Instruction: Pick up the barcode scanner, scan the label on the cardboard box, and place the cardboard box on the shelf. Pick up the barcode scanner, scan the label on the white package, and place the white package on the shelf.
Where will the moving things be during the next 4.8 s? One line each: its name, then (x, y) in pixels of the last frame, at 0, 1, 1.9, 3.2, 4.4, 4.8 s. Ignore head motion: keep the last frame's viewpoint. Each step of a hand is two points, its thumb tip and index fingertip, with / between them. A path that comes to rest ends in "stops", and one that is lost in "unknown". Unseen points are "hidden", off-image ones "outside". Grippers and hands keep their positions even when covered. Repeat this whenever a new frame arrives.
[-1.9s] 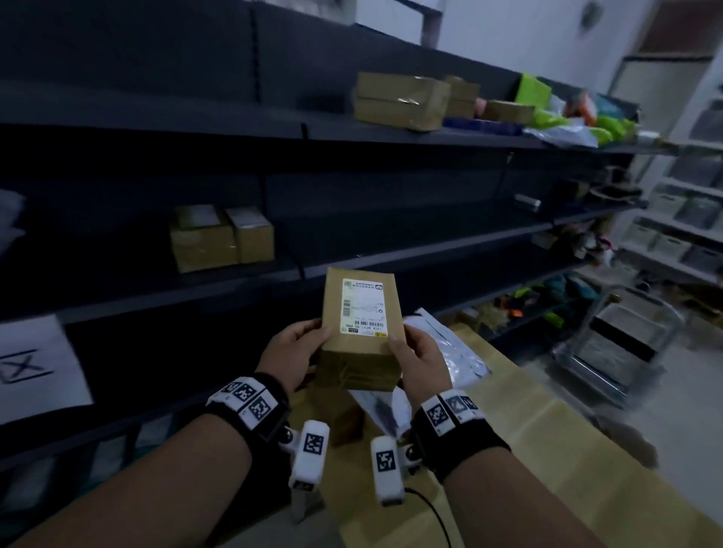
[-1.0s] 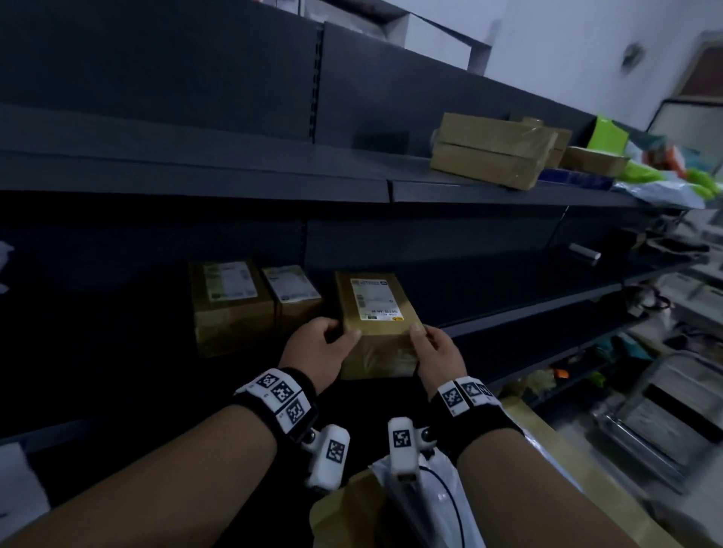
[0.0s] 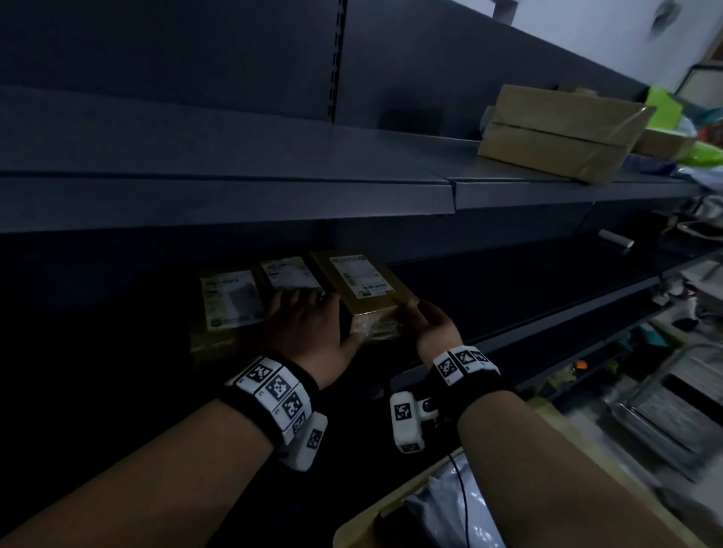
taped cardboard box: (367, 294) (390, 325) (390, 325) hidden hidden hidden
white mailer package: (452, 508) (452, 508) outside outside outside outside
left hand: (365, 329)/(339, 300) (502, 473)/(478, 444) (566, 544)/(551, 517) outside outside outside
right hand: (410, 301)/(408, 304) outside outside outside outside outside

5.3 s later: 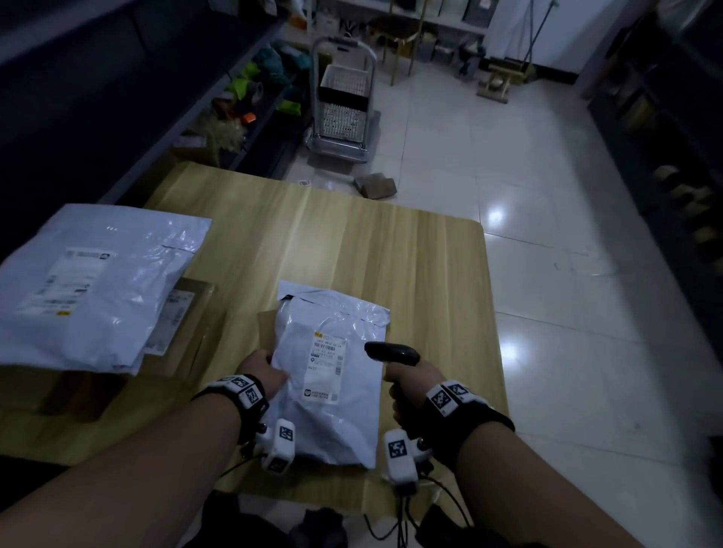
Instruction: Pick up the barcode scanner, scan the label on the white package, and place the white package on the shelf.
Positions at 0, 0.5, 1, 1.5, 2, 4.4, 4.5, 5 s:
white mailer package: (329, 373) (330, 373) (329, 372) (328, 374) (321, 332) outside outside outside
black barcode scanner: (395, 362) (419, 376) (413, 378) (411, 374) hidden hidden hidden hidden
left hand: (286, 374)/(280, 367) (294, 372)/(280, 366) (298, 368)/(281, 364) (296, 364)/(287, 360) (294, 329)/(291, 314) outside outside outside
right hand: (385, 377)/(388, 384) (405, 379)/(413, 393) (404, 384)/(418, 393) (413, 368)/(429, 374) (363, 330)/(364, 355) outside outside (102, 258)/(106, 270)

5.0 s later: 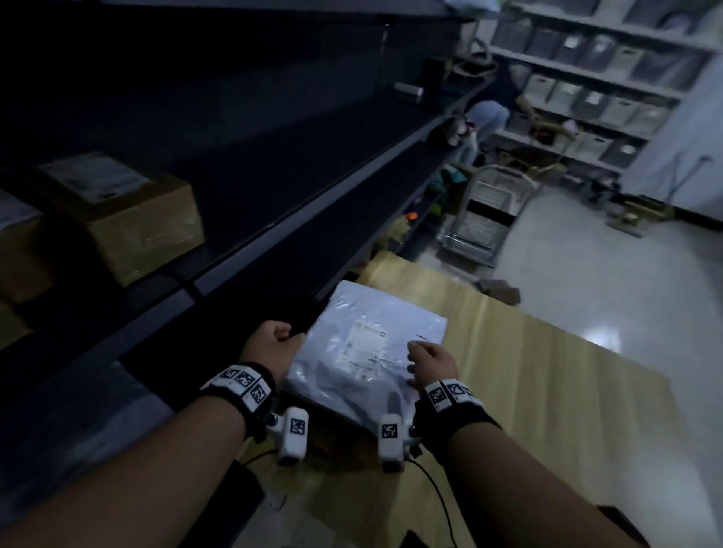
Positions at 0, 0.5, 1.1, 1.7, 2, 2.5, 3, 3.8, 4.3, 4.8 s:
white mailer package: (364, 356) (379, 361) (469, 384) (505, 486) (505, 488) (514, 489) (522, 491) (528, 504) (535, 508) (533, 509)
black barcode scanner: hidden (629, 543) (629, 543) (634, 536) (636, 532) (631, 542) (631, 521) (597, 532) (625, 541) outside
left hand: (304, 336)/(291, 331) (353, 339)/(338, 345) (454, 355)/(448, 350) (469, 463)/(451, 456) (463, 463)/(455, 463) (467, 479)/(464, 479) (474, 495)/(469, 495) (475, 494)/(473, 496) (488, 506)/(481, 502) (486, 509)/(482, 507)
right hand: (405, 343)/(401, 352) (426, 365)/(423, 374) (516, 395)/(512, 395) (587, 505)/(584, 509) (633, 528)/outside outside (625, 542)/(619, 532) outside outside outside

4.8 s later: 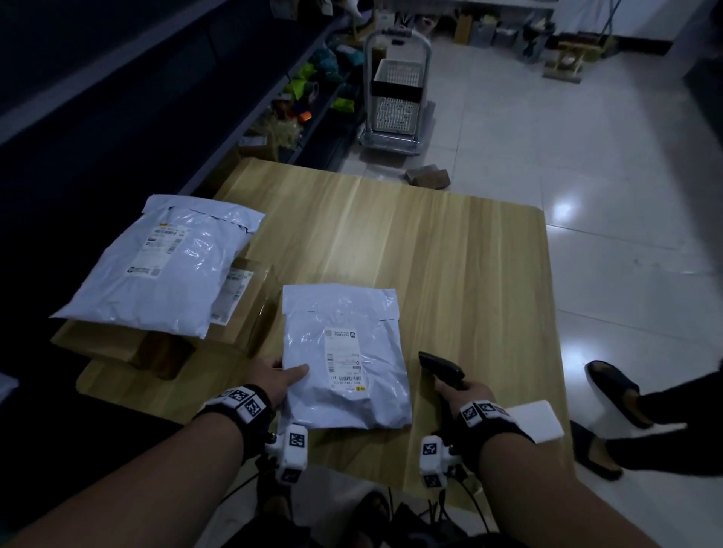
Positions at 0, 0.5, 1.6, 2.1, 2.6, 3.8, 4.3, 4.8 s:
white mailer package: (345, 356) (358, 350) outside outside outside outside hidden hidden
white mailer package: (164, 266) (164, 266) (164, 266) (164, 266) (164, 266) (233, 284) (333, 312) (345, 340)
left hand: (308, 369)/(302, 368) (333, 319)/(333, 313) outside outside outside (151, 257)/(147, 258) (276, 290)/(272, 286) (306, 331)/(300, 326)
right hand: (436, 381)/(447, 391) (420, 341)/(432, 364) (48, 296)/(44, 290) outside outside (245, 265)/(248, 274) (371, 316)/(372, 316) (446, 362)/(454, 368)

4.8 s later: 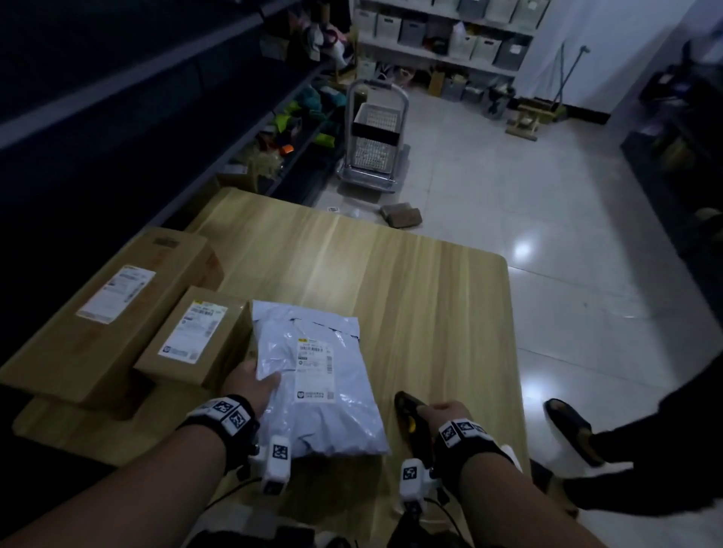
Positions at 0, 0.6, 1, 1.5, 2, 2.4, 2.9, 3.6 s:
white mailer package: (316, 379) (310, 393) (316, 392) (317, 394) (318, 392) (303, 396) (287, 409) (289, 379)
black barcode scanner: (411, 418) (412, 406) (390, 382) (388, 386) (391, 379) (419, 389) (390, 396) (381, 400)
left hand: (279, 372)/(273, 367) (277, 384)/(269, 379) (279, 377)/(271, 373) (281, 383)/(276, 374) (282, 382)/(277, 375) (266, 386)/(261, 383) (248, 402)/(240, 400) (254, 374)/(252, 367)
right hand: (417, 407)/(424, 412) (402, 423)/(407, 433) (396, 403)/(395, 394) (398, 405)/(400, 398) (399, 399)/(401, 396) (407, 403)/(406, 390) (387, 405)/(397, 417) (356, 364)/(381, 367)

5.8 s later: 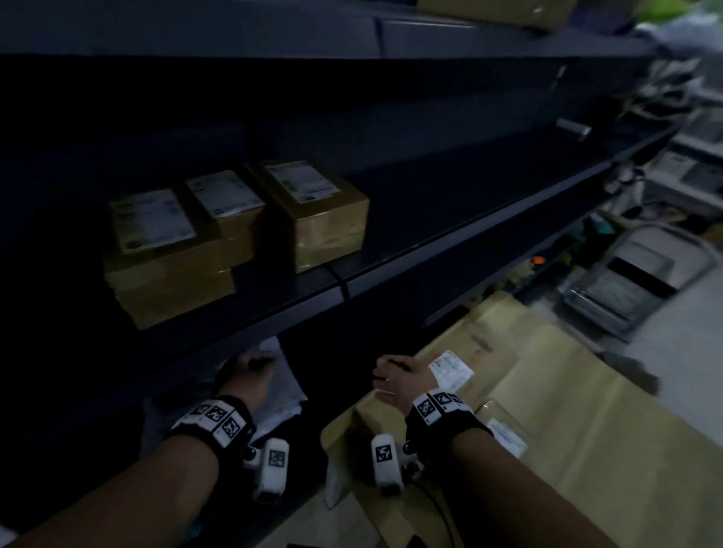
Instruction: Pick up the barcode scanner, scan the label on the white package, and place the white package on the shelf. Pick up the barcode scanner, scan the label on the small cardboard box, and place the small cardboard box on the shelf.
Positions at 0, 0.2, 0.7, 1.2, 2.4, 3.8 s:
white mailer package: (249, 398) (288, 391) (288, 391) (288, 391) hidden hidden
small cardboard box: (503, 435) (503, 435) (503, 435) (497, 460) outside outside
left hand: (272, 359)/(272, 357) (356, 362)/(354, 367) (504, 449)/(490, 445) (492, 466)/(476, 445) outside outside
right hand: (380, 367)/(378, 370) (448, 388)/(448, 388) (581, 503)/(578, 505) (544, 507)/(542, 504) outside outside

